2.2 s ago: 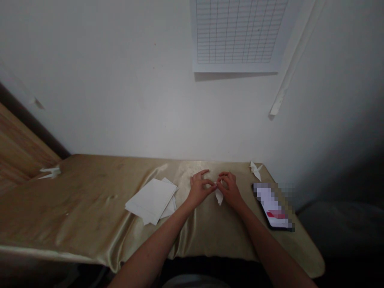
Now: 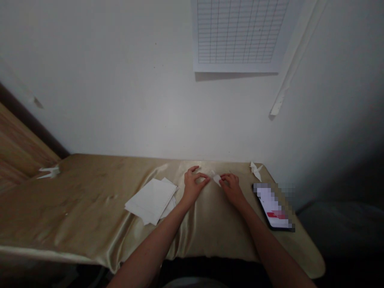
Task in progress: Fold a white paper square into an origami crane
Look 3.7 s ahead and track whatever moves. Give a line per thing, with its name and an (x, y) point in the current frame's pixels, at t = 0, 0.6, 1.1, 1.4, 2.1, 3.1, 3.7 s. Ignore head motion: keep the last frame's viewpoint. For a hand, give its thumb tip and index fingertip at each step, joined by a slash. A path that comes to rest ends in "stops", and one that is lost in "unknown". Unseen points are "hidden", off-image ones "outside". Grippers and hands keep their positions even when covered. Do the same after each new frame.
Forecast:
white origami crane: (216, 179) (214, 186) stops
left hand: (208, 179)/(207, 178) (208, 184)/(207, 185) stops

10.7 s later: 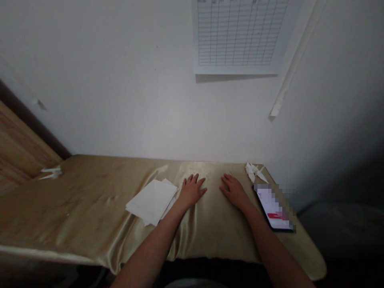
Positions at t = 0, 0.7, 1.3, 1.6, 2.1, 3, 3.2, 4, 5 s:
white paper sheet with perforated edge: (152, 201) (153, 202) (153, 202) (153, 202) (155, 199) (176, 175) (199, 179) (210, 182) (216, 189)
left hand: (205, 189)/(204, 179) (176, 186)/(168, 185) (174, 195)/(168, 188) (172, 193)/(169, 191) (170, 187)/(172, 188) (186, 176)/(185, 178) (204, 188)/(204, 189) (212, 195)/(214, 184) (213, 182)/(212, 176)

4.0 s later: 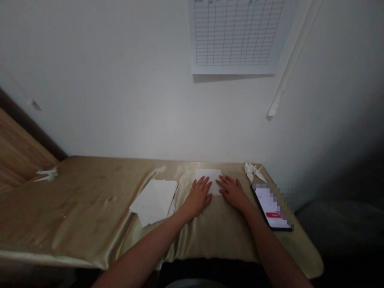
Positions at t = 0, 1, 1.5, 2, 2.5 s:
white paper sheet with perforated edge: (209, 182) (215, 189) stops
left hand: (210, 195)/(212, 184) (212, 182)/(211, 176) (209, 187)/(209, 178) (208, 188)/(205, 177) (205, 187)/(207, 175)
right hand: (222, 191)/(216, 181) (220, 185)/(216, 178) (218, 187)/(221, 177) (227, 186)/(230, 176) (231, 185)/(228, 176)

